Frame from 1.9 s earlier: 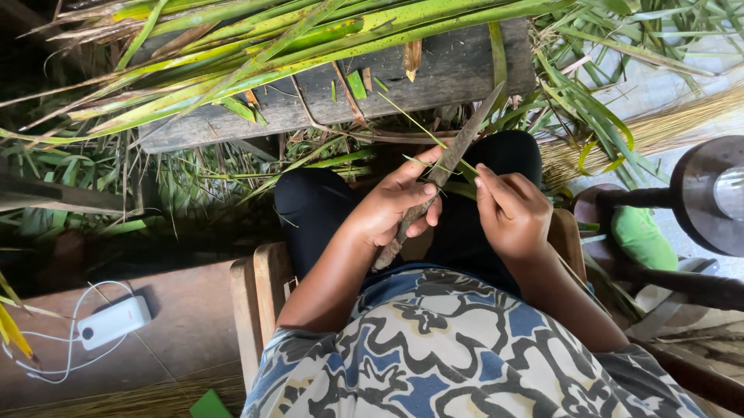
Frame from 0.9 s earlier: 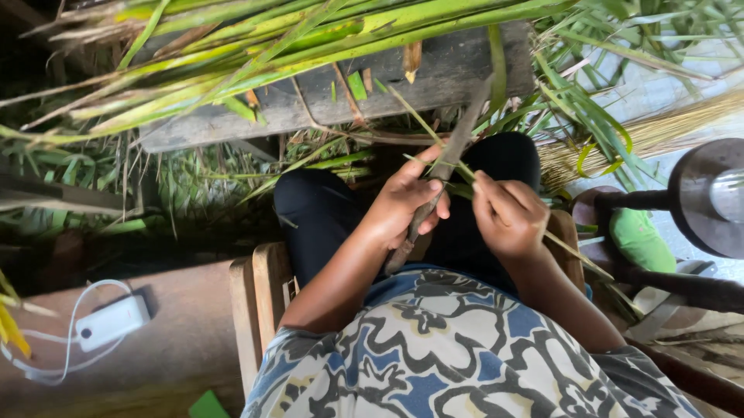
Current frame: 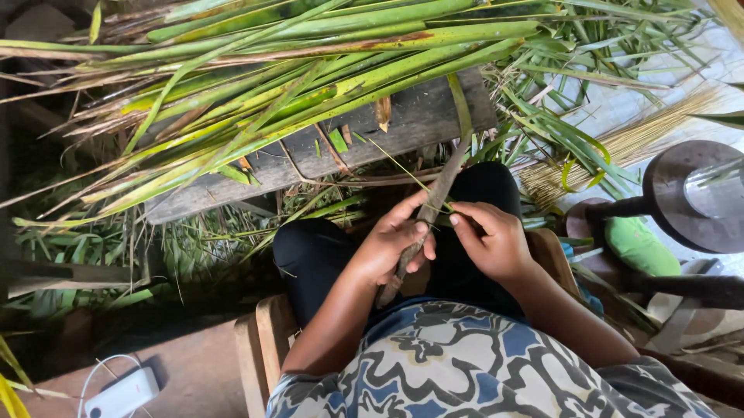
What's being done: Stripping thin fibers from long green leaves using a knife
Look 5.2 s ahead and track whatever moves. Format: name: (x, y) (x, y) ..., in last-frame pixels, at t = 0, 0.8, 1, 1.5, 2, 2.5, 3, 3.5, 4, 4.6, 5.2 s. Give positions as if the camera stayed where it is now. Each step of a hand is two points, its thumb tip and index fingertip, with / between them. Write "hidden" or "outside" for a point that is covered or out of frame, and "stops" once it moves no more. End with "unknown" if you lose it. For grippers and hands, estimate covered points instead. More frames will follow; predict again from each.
long pointed knife: (427, 216) (430, 204) (405, 195) (438, 212) (405, 196) (445, 227) (442, 231) (428, 219) (434, 223) (434, 218) (410, 202)
thin green leaf midrib: (448, 209) (460, 204) (463, 205) (451, 202) (452, 208) (461, 212) (456, 212) (447, 208) (453, 205) stops
left hand: (423, 228)/(430, 186) (429, 216)/(430, 178) (406, 203)/(404, 163) (433, 229)/(439, 181) (404, 208)/(405, 168) (438, 242)/(449, 201) (433, 246)/(444, 203) (425, 231)/(428, 189) (429, 239)/(436, 192) (427, 233)/(435, 190) (409, 215)/(410, 173)
right hand: (455, 217)/(451, 204) (467, 210)/(458, 203) (469, 209)/(462, 202) (457, 204)/(451, 199) (458, 212)/(451, 204) (462, 215)/(455, 214) (463, 215)/(454, 225) (454, 212)/(447, 210) (456, 210)/(456, 202) (454, 209)/(452, 205) (450, 207)/(449, 201)

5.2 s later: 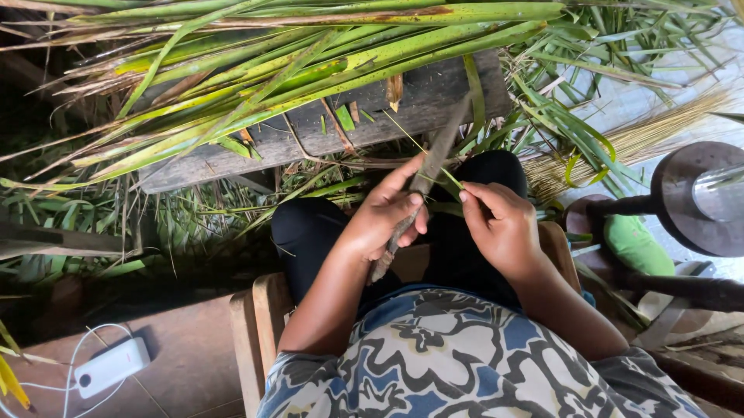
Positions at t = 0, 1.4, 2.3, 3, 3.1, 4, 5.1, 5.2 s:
long pointed knife: (421, 186) (411, 165) (433, 122) (423, 118) (418, 101) (382, 87) (426, 103) (428, 106)
thin green leaf midrib: (463, 188) (483, 183) (467, 106) (447, 107) (438, 83) (430, 70) (448, 85) (447, 84)
left hand: (420, 199)/(423, 155) (407, 182)/(408, 136) (424, 138)/(429, 98) (413, 130)/(421, 97) (407, 119)/(412, 82) (371, 109)/(376, 66) (418, 121)/(426, 78) (418, 124)/(427, 84)
right hand: (463, 193)/(462, 187) (471, 225)/(489, 230) (482, 121)/(487, 79) (455, 122)/(446, 109) (454, 100)/(446, 90) (441, 75)/(428, 73) (451, 90)/(448, 93) (450, 91)/(449, 95)

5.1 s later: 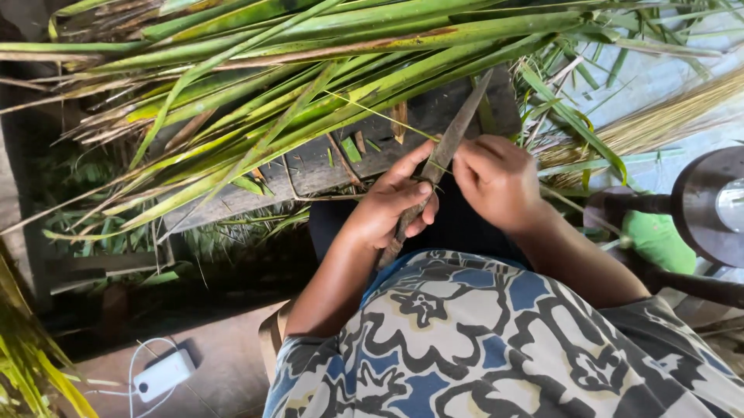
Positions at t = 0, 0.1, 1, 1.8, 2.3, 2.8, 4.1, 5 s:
long pointed knife: (434, 170) (436, 171) (447, 172) (419, 160) (462, 184) (465, 181) (460, 176) (449, 181)
thin green leaf midrib: (456, 149) (455, 150) (471, 157) (468, 158) (488, 167) (489, 167) (479, 171) (471, 171)
left hand: (426, 190)/(433, 143) (426, 193)/(435, 146) (440, 190)/(443, 145) (420, 167)/(411, 128) (456, 200)/(463, 155) (460, 195)/(463, 152) (457, 194)/(456, 145) (445, 201)/(443, 148)
right hand: (459, 155)/(457, 156) (458, 158)/(458, 161) (472, 158)/(465, 154) (471, 166)/(465, 158) (483, 166)/(479, 165) (484, 172)/(482, 176) (486, 179)/(477, 168) (479, 181)/(468, 177)

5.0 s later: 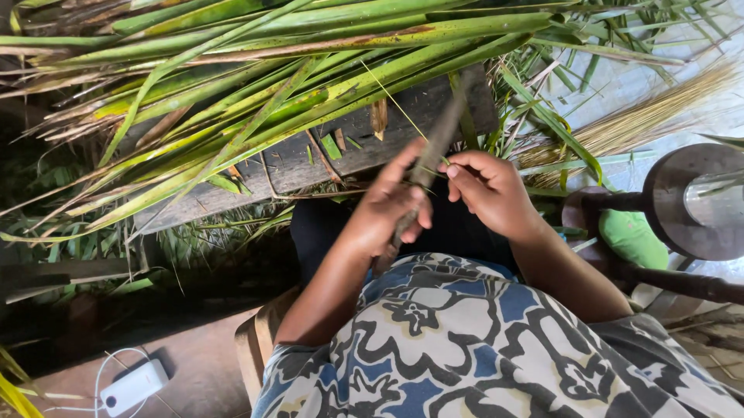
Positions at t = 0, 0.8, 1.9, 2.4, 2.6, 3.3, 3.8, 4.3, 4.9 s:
long pointed knife: (423, 172) (411, 163) (424, 187) (418, 179) (415, 178) (420, 191) (394, 178) (417, 195) (401, 171)
thin green leaf midrib: (445, 163) (438, 169) (438, 171) (429, 171) (427, 173) (426, 176) (429, 178) (428, 173) (424, 170)
left hand: (420, 192)/(417, 140) (409, 182)/(406, 134) (417, 208)/(423, 158) (413, 200)/(410, 149) (412, 198)/(406, 148) (414, 214)/(418, 163) (391, 196)/(389, 149) (410, 214)/(417, 166) (398, 194)/(393, 146)
right hand: (453, 172)/(442, 168) (444, 175)/(439, 185) (440, 178)/(433, 182) (434, 178)/(426, 178) (433, 183)/(422, 179) (436, 184)/(429, 191) (436, 185)/(429, 194) (431, 176)/(430, 196) (433, 175)/(425, 173)

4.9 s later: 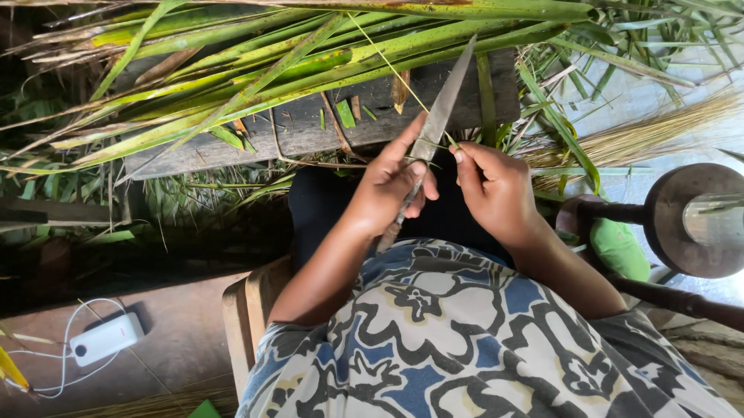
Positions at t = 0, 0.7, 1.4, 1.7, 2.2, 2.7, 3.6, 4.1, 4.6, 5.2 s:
long pointed knife: (427, 144) (447, 171) (446, 168) (446, 168) (440, 160) (446, 166) (428, 143) (437, 154) (440, 146) (419, 134)
thin green leaf midrib: (453, 145) (459, 152) (463, 146) (460, 147) (455, 143) (461, 146) (456, 145) (461, 145) (495, 123) (566, 67)
left hand: (420, 168)/(422, 117) (436, 192)/(450, 142) (436, 188)/(450, 136) (435, 191)/(449, 138) (430, 180)/(437, 129) (435, 188)/(444, 133) (422, 162)/(426, 114) (431, 170)/(439, 128) (435, 162)/(441, 116) (417, 157)/(411, 106)
right hand: (462, 151)/(453, 149) (471, 161)/(453, 166) (466, 149)/(460, 164) (468, 150)/(464, 167) (460, 154)/(454, 150) (468, 155)/(457, 152) (464, 159)/(455, 149) (467, 158)/(464, 143) (515, 131)/(499, 118) (549, 69)/(509, 70)

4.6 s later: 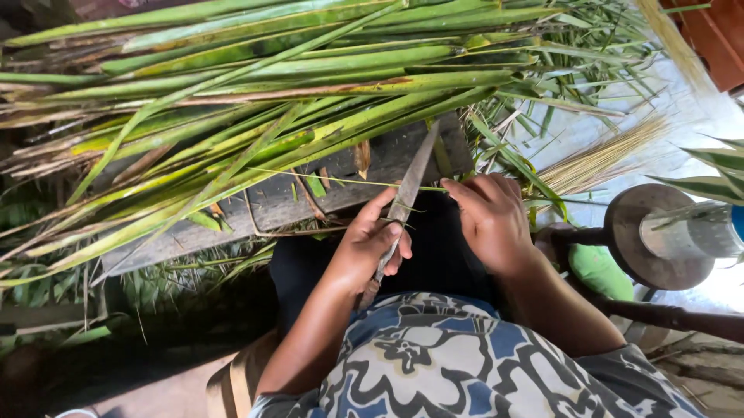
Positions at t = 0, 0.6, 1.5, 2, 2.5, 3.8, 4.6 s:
long pointed knife: (399, 214) (378, 206) (419, 239) (429, 242) (426, 244) (422, 237) (418, 230)
thin green leaf midrib: (442, 189) (480, 148) (435, 218) (444, 223) (440, 225) (437, 217) (432, 217)
left hand: (396, 228)/(396, 187) (378, 227)/(367, 183) (409, 257)/(424, 212) (422, 257)/(435, 216) (421, 258)/(432, 217) (413, 253)/(425, 205) (409, 247)/(421, 200)
right hand: (460, 194)/(444, 185) (466, 152)/(437, 153) (441, 222)/(443, 232) (448, 227)/(448, 236) (438, 228)/(438, 244) (438, 222)/(437, 251) (433, 223)/(432, 248)

